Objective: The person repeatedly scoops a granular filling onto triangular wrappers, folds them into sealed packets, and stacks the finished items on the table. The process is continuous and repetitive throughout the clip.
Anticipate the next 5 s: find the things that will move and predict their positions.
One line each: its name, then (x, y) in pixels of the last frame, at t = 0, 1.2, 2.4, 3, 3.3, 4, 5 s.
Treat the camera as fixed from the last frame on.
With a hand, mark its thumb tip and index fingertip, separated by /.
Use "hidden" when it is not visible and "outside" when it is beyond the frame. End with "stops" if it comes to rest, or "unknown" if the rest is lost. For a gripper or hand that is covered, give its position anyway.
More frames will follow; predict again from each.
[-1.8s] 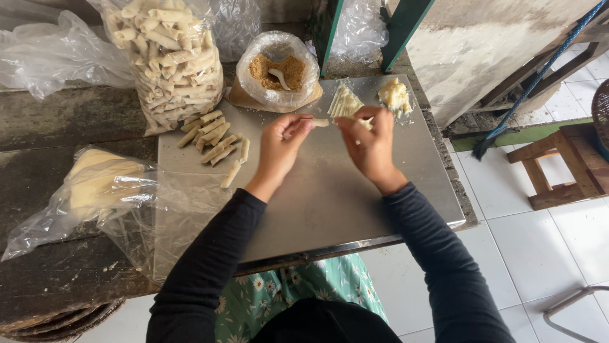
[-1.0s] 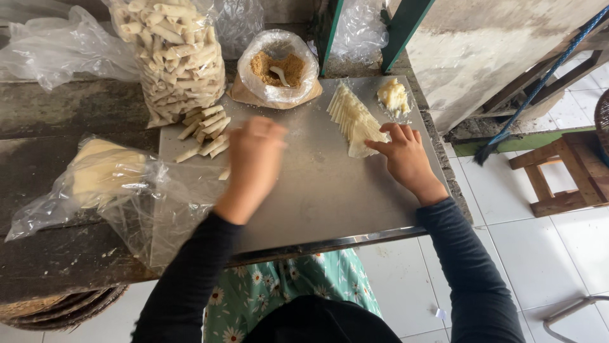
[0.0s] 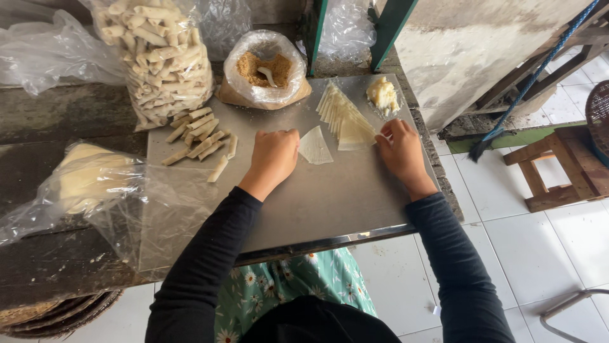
small pale spoon: (267, 75) (258, 69) (326, 150) (324, 151) (300, 69) (266, 72) (266, 72)
triangular pastry wrapper: (315, 147) (304, 154) (309, 154) (307, 154) (308, 155) (305, 152) (300, 142)
left hand: (294, 146)/(296, 147) (287, 153)/(286, 148) (290, 157)/(289, 148) (289, 152)/(289, 147) (291, 158)/(292, 150) (298, 155)/(294, 153) (298, 156)/(295, 152)
right hand: (378, 136)/(385, 132) (262, 61)/(260, 59) (345, 154)/(340, 150) (342, 165)/(336, 160) (316, 90)/(310, 80) (321, 161)/(328, 152) (306, 162)/(302, 152)

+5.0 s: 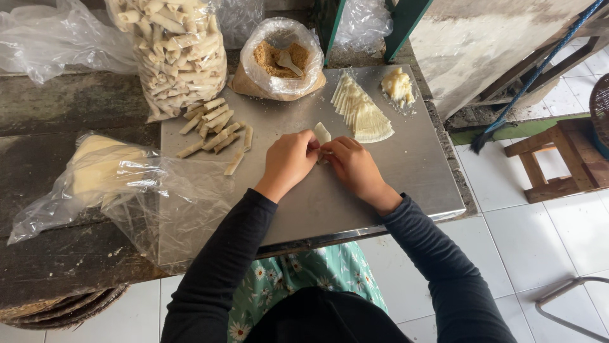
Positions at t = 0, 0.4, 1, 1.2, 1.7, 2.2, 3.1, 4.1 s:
triangular pastry wrapper: (322, 137) (323, 139) (320, 142) (320, 142) (318, 141) (320, 141) (318, 138) (319, 123)
left hand: (319, 151)/(315, 147) (319, 149)/(315, 148) (314, 144)/(312, 145) (313, 153)/(308, 153) (315, 144)/(309, 143) (313, 143)/(310, 144) (309, 133)/(304, 126) (314, 122)/(315, 121)
right hand: (328, 157)/(323, 148) (326, 162)/(323, 151) (323, 149)/(329, 144) (327, 155)/(329, 150) (321, 145)/(329, 142) (325, 143)/(328, 140) (324, 131)/(330, 127) (361, 146)/(366, 131)

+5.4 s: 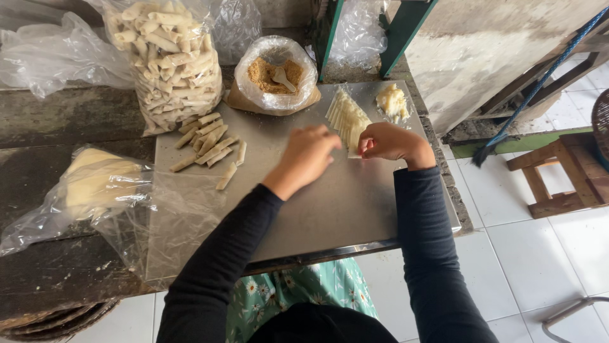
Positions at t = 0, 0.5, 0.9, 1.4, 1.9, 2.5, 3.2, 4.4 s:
small pale spoon: (283, 78) (283, 78) (283, 78) (283, 78) (283, 84) (280, 79) (330, 118) (330, 135)
triangular pastry wrapper: (356, 143) (365, 142) (373, 103) (308, 153) (315, 157) stops
left hand: (331, 159)/(335, 148) (343, 149)/(348, 146) (346, 146)/(354, 137) (302, 143)/(295, 137) (301, 156)/(293, 143) (299, 155)/(294, 146) (296, 158)/(296, 147) (301, 158)/(297, 146)
right hand: (363, 156)/(362, 152) (369, 145)/(367, 139) (379, 96)/(383, 100) (312, 149)/(312, 143) (290, 99)/(295, 91) (287, 64)/(286, 65) (362, 108)/(352, 111) (350, 151)/(344, 143)

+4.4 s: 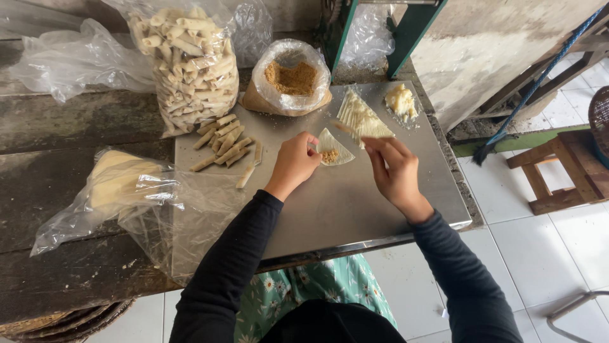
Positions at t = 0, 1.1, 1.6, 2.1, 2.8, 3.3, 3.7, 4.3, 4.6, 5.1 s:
small pale spoon: (348, 131) (282, 82) stops
left hand: (319, 154)/(315, 142) (327, 157)/(324, 155) (329, 164)/(324, 160) (323, 157)/(325, 159) (326, 150)/(323, 150) (324, 153)/(318, 153) (328, 150)/(320, 151) (327, 147)/(319, 149) (323, 147)/(318, 149) (320, 141)/(318, 141)
right hand: (371, 146)/(365, 138) (347, 157)/(354, 153) (336, 158)/(335, 146) (336, 157)/(331, 148) (331, 152)/(333, 149) (332, 152)/(335, 151) (333, 151)/(334, 146) (331, 151)/(332, 146) (330, 148)/(332, 146) (330, 153)/(329, 149)

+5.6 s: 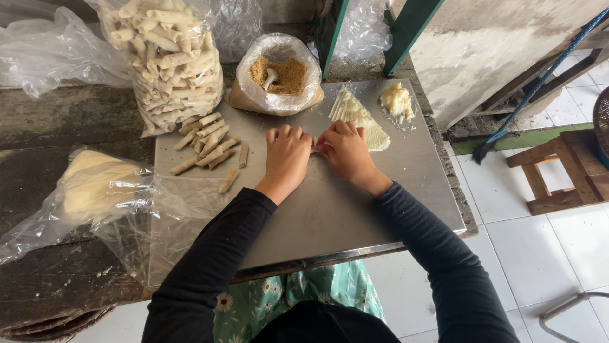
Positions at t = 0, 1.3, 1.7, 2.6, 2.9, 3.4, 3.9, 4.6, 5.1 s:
small pale spoon: (270, 78) (270, 78) (270, 78) (270, 78) (270, 78) (271, 70) (272, 63) (309, 74) (330, 148)
triangular pastry wrapper: (314, 147) (275, 133) (253, 146) (208, 172) stops
triangular pastry wrapper: hidden (365, 138) (381, 108) (316, 142) (320, 150) (314, 151) (317, 151) (316, 152) (318, 156)
left hand: (311, 149)/(308, 148) (276, 133)/(264, 139) (268, 128)/(255, 128) (302, 142)/(304, 136) (307, 152)/(302, 150) (305, 153)/(300, 155) (301, 155)/(298, 148) stops
right hand: (320, 148)/(320, 145) (367, 145)/(368, 142) (387, 102)/(389, 100) (320, 144)/(319, 140) (310, 101)/(309, 92) (261, 82)/(260, 80) (278, 58)/(277, 52) (344, 64)/(334, 65) (357, 149)/(351, 146)

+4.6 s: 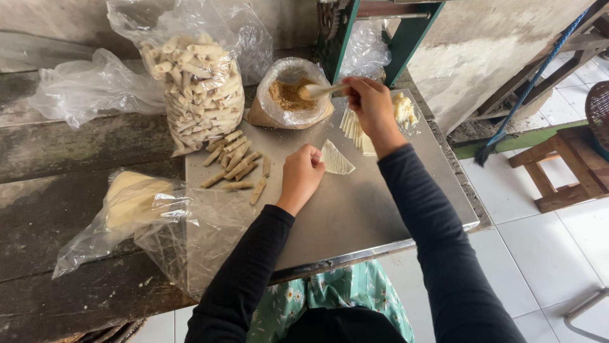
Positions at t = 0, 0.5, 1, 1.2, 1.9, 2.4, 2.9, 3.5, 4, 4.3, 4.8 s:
small pale spoon: (322, 91) (347, 155) (346, 170) (352, 166) (293, 97) stops
left hand: (322, 161)/(318, 156) (320, 162)/(318, 157) (320, 162)/(319, 156) (322, 160)/(319, 156) (326, 163)/(323, 161) (328, 164)/(326, 163) (330, 172)/(326, 167) (331, 162)/(327, 162) (324, 158)/(319, 160) (333, 166)/(324, 161) (330, 157)/(323, 155)
right hand: (354, 79)/(345, 81) (373, 153)/(366, 151) (367, 189)/(360, 179) (371, 183)/(366, 177) (340, 135)/(342, 129) (350, 162)/(353, 160) (335, 169)/(332, 162) (333, 162)/(338, 157) (332, 159)/(336, 155) (336, 164)/(338, 159) (334, 157)/(336, 151)

